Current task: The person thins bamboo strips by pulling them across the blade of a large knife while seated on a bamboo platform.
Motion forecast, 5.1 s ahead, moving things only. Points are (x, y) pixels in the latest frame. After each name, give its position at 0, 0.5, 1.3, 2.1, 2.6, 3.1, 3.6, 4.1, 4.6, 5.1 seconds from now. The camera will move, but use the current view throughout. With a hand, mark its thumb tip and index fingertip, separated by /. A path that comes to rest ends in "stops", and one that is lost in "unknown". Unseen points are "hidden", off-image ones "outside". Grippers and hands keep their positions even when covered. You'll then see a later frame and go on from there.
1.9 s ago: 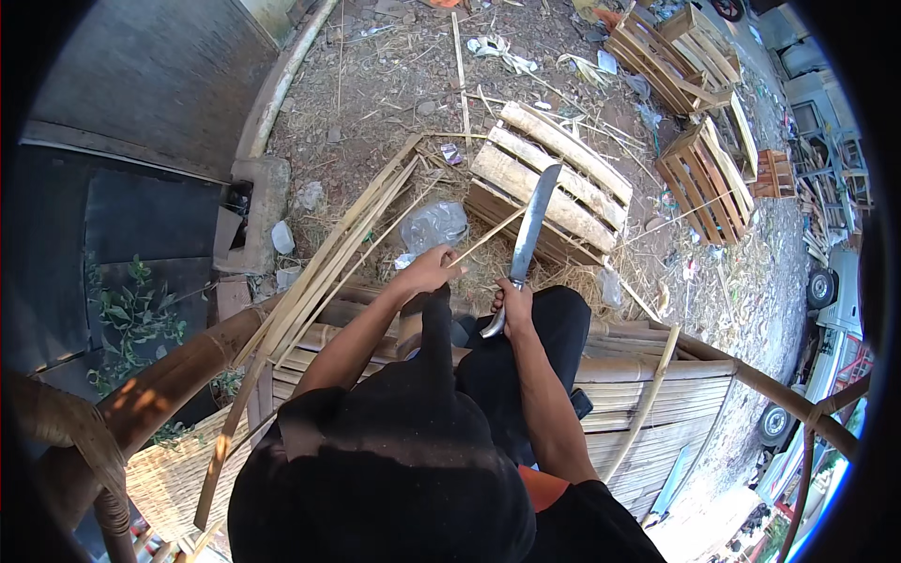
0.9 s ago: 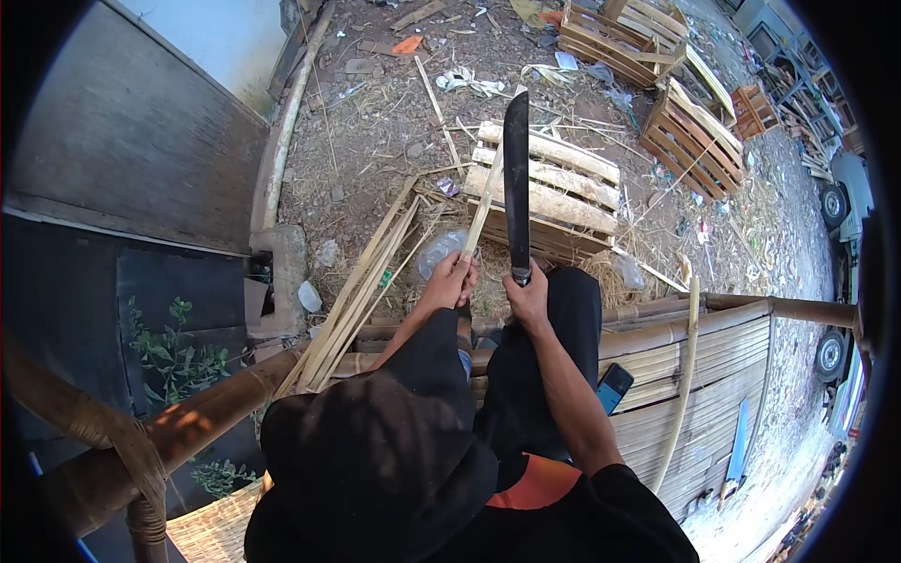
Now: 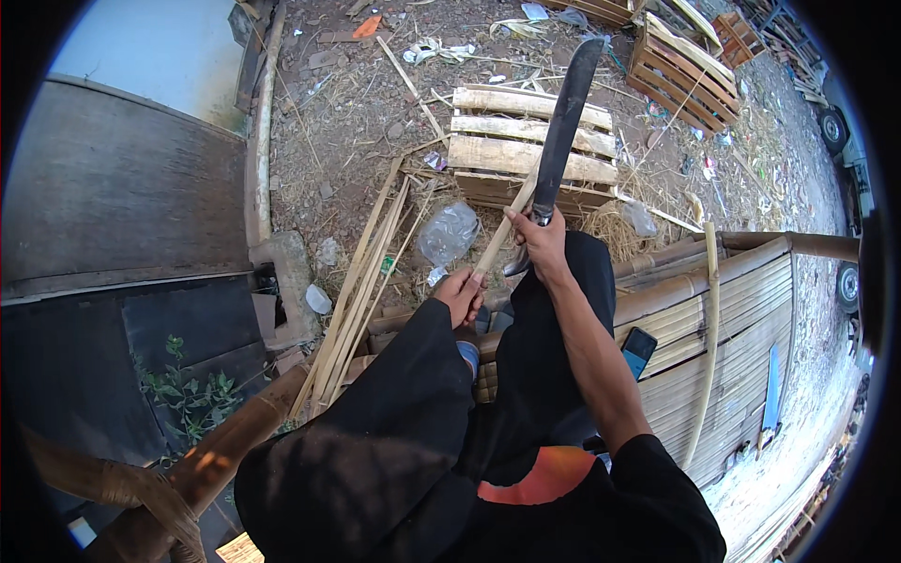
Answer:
large knife: (556, 148) (470, 162) (453, 277) (533, 144) (451, 248) (573, 125) (457, 225) (529, 129) (475, 162) (488, 181)
long thin bamboo strip: (500, 236) (505, 188) (506, 185) (510, 193) (508, 176) (517, 202) (529, 185) (516, 178) (533, 183) (507, 172)
left hand: (478, 273)/(481, 288) (468, 269)/(475, 287) (470, 276)/(480, 290) (473, 266)/(478, 286) (467, 266)/(469, 292) (469, 287)/(470, 312) (478, 264)/(471, 299) (472, 267)/(480, 286) (476, 270)/(490, 273) (475, 276)/(482, 272)
right hand: (509, 211)/(524, 216) (531, 235)/(539, 221) (530, 267)/(534, 238) (572, 201)/(593, 201) (535, 248)/(546, 221) (620, 178)/(634, 177) (544, 248)/(552, 221) (594, 190)/(606, 187) (555, 227)/(565, 208) (569, 221)/(580, 203)

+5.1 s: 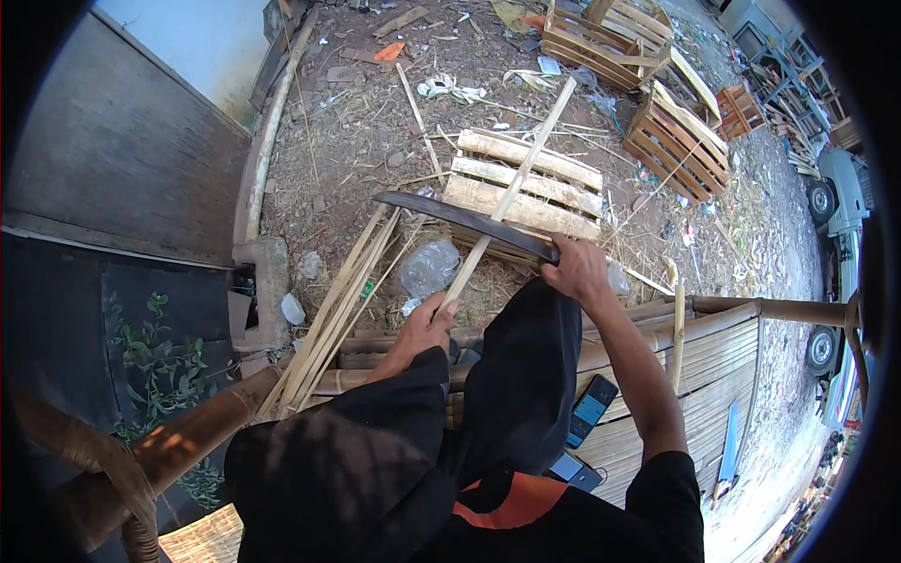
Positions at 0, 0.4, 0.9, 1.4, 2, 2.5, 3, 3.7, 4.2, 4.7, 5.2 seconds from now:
large knife: (479, 222) (464, 231) (514, 195) (543, 181) (515, 177) (629, 123) (580, 169) (424, 282) (463, 238) (438, 273) (452, 278)
long thin bamboo strip: (497, 217) (494, 225) (491, 234) (497, 232) (518, 227) (568, 214) (539, 208) (523, 219) (505, 223) (513, 229) (504, 219)
left hand: (454, 307)/(460, 305) (450, 311)/(448, 319) (449, 317)/(444, 328) (449, 320)/(448, 332) (467, 306)/(474, 317) (462, 333)/(468, 334) (463, 320)/(458, 317) (469, 307)/(474, 303) (457, 311)/(459, 317) (457, 312)/(455, 329) (447, 301)/(447, 322)
right hand: (546, 268)/(559, 253) (536, 262)/(552, 250) (562, 251)/(576, 242) (577, 239)/(592, 241) (499, 241)/(509, 254) (594, 176)/(600, 190) (565, 226)/(575, 228) (498, 315)/(511, 287) (536, 270)/(549, 255) (513, 301)/(525, 280) (529, 290)/(536, 265)

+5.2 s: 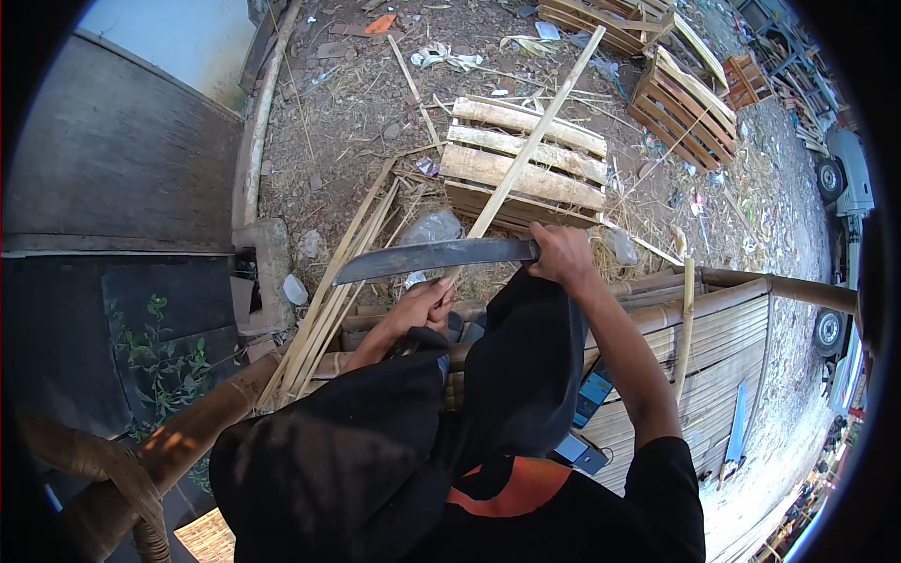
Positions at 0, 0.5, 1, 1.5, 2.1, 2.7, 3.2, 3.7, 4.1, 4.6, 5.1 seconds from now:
large knife: (450, 253) (600, 154) (404, 260) (418, 297) (412, 268) (486, 183) (412, 290) (536, 181) (431, 266) (464, 226) (426, 260)
long thin bamboo strip: (503, 190) (507, 206) (511, 181) (524, 186) (491, 197) (480, 203) (493, 202) (511, 208) (509, 208) (508, 216) (511, 207)
left hand: (445, 278)/(445, 301) (439, 296)/(439, 319) (450, 260)/(445, 293) (448, 273)/(444, 308) (438, 279)/(447, 304) (431, 292)/(434, 317) (429, 292)/(432, 314) (451, 296)/(450, 311) (446, 303)/(452, 312) (450, 305)/(449, 314) (456, 304)/(463, 289)
right hand: (532, 263)/(539, 238) (613, 218)/(627, 218) (482, 289)/(505, 265) (506, 289)/(513, 261) (492, 284)/(502, 263) (545, 243)/(555, 230) (505, 285)/(509, 262) (574, 244)/(583, 243) (511, 278)/(522, 263) (524, 274)/(540, 261) (496, 300)/(508, 283)

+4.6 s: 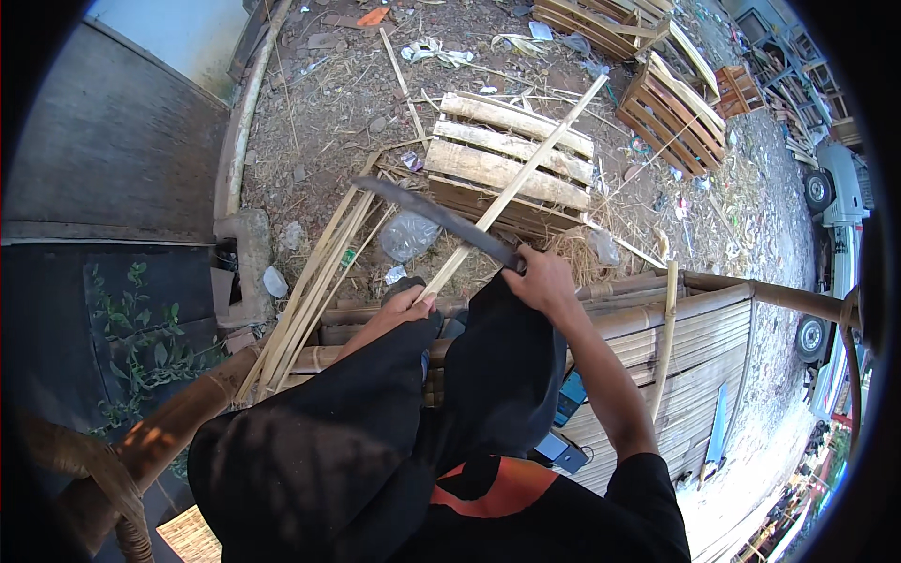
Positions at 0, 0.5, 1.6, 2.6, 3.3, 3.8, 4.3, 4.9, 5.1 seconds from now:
large knife: (449, 220) (410, 253) (410, 251) (556, 154) (466, 130) (423, 169) (406, 241) (546, 146) (583, 148)
long thin bamboo strip: (494, 211) (497, 202) (476, 191) (490, 216) (511, 191) (512, 189) (499, 191) (493, 213) (509, 206)
left hand: (432, 300)/(431, 308) (439, 298)/(446, 283) (436, 296)/(444, 280) (445, 323)/(447, 296) (435, 310)/(435, 308) (453, 277)/(456, 287) (446, 274)/(451, 281) (434, 291)/(434, 304) (441, 280)/(448, 299)
right hand: (508, 270)/(524, 257) (479, 295)/(491, 278) (494, 268)/(503, 247) (580, 221)/(589, 224) (489, 210)/(499, 218) (453, 269)/(462, 265) (489, 277)/(502, 255) (574, 205)/(588, 204) (589, 211)/(599, 216)

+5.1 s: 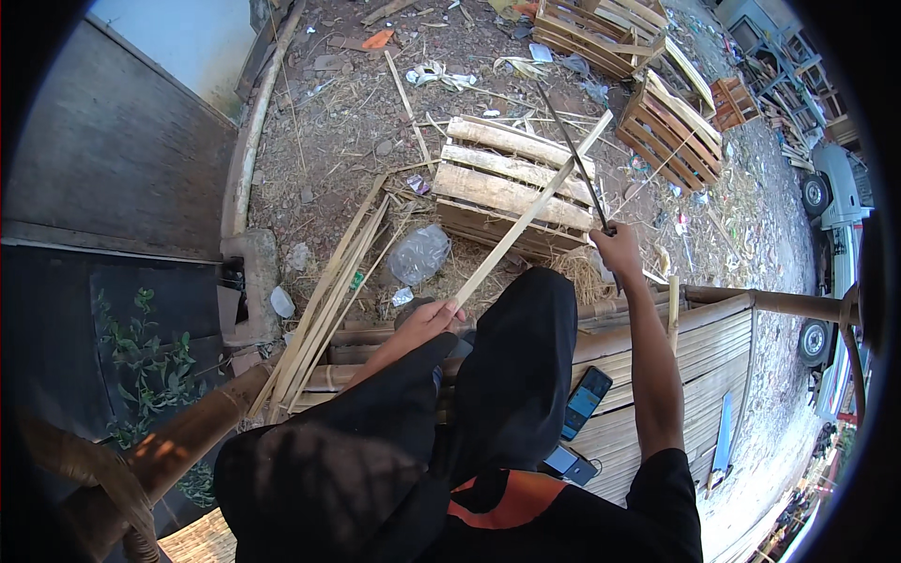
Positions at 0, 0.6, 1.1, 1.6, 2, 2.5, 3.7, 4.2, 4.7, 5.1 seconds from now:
large knife: (583, 172) (537, 220) (546, 236) (542, 235) (541, 238) (566, 234) (707, 183) (440, 222) (532, 168) (434, 257)
long thin bamboo strip: (515, 231) (384, 59) outside (386, 12) (354, 17) (355, 64) (581, 220) (526, 204) (498, 231) (506, 221)
left hand: (452, 302)/(459, 320) (399, 24)/(424, 34) outside/(420, 13) outside outside/(362, 5) (344, 48)/(358, 53) (479, 273)/(457, 264) (473, 273)/(463, 265) (452, 297)/(439, 297) (450, 298)/(436, 294)
right hand: (590, 233)/(599, 237) (528, 269)/(534, 277) (536, 266)/(541, 273) (532, 265)/(536, 274) (533, 267)/(536, 277) (540, 269)/(542, 273) (639, 221)/(642, 198) (533, 286)/(549, 270) (583, 239)/(593, 234) (536, 285)/(545, 267)

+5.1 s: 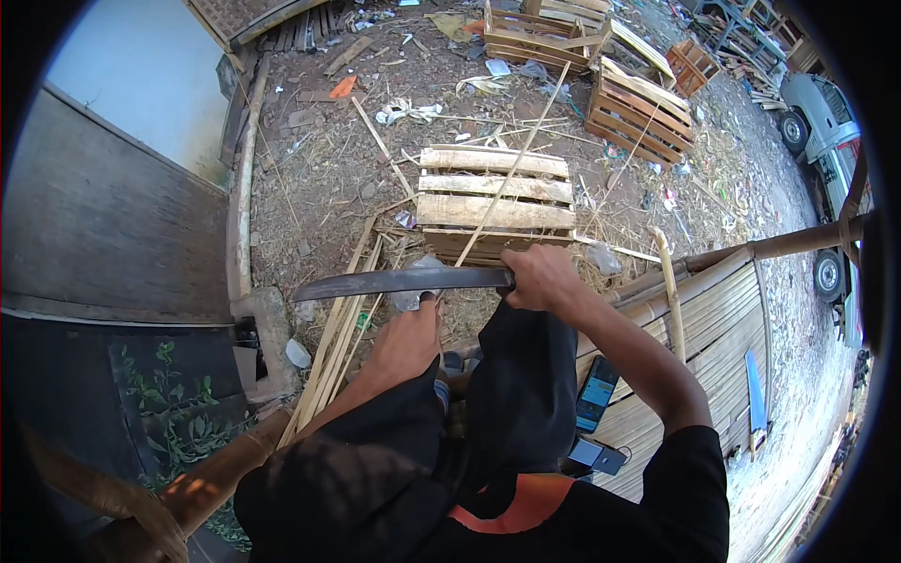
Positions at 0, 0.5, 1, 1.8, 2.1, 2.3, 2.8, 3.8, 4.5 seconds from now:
large knife: (420, 279) (452, 226) (520, 203) (392, 276) (444, 214) (456, 213) (497, 188) (504, 211) (525, 182)
long thin bamboo strip: (477, 231) (471, 236) (442, 231) (469, 247) (465, 251) (469, 248) (461, 243) (481, 242) (477, 243)
left hand: (439, 313)/(426, 312) (441, 309)/(427, 311) (421, 291)/(413, 296) (435, 297)/(443, 309) (432, 308)/(437, 323) (435, 307)/(441, 324) (423, 313)/(432, 327) (436, 315)/(441, 334) (438, 326)/(439, 339)
right hand: (520, 286)/(525, 267) (526, 276)/(536, 261) (525, 269)/(533, 271) (465, 309)/(489, 292) (502, 260)/(527, 256) (506, 266)/(529, 268) (533, 241)/(555, 246) (539, 261)/(555, 271) (557, 237)/(575, 250)

